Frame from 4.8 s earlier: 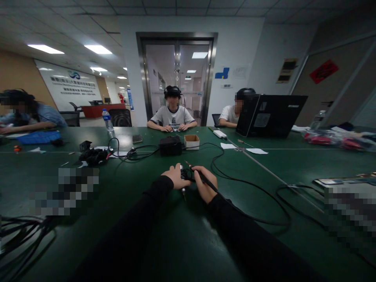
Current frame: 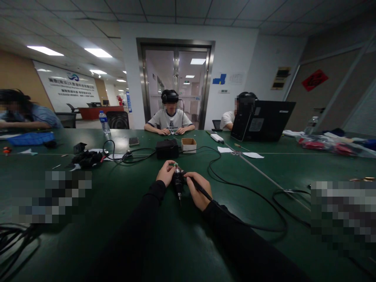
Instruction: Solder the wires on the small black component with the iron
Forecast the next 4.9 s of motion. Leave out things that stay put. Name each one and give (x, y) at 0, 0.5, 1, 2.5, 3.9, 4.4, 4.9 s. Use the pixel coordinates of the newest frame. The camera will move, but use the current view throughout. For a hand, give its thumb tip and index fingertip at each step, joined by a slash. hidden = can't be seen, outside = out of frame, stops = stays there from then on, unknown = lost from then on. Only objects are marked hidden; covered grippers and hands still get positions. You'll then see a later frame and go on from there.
small black component with metal shaft: (179, 179) (179, 180) (179, 180) (178, 180) (98, 212) (97, 219) (95, 226)
left hand: (176, 167)/(175, 164) (176, 168)/(175, 164) (175, 168)/(174, 164) (175, 168)/(174, 165) (96, 222)/(105, 195) unknown

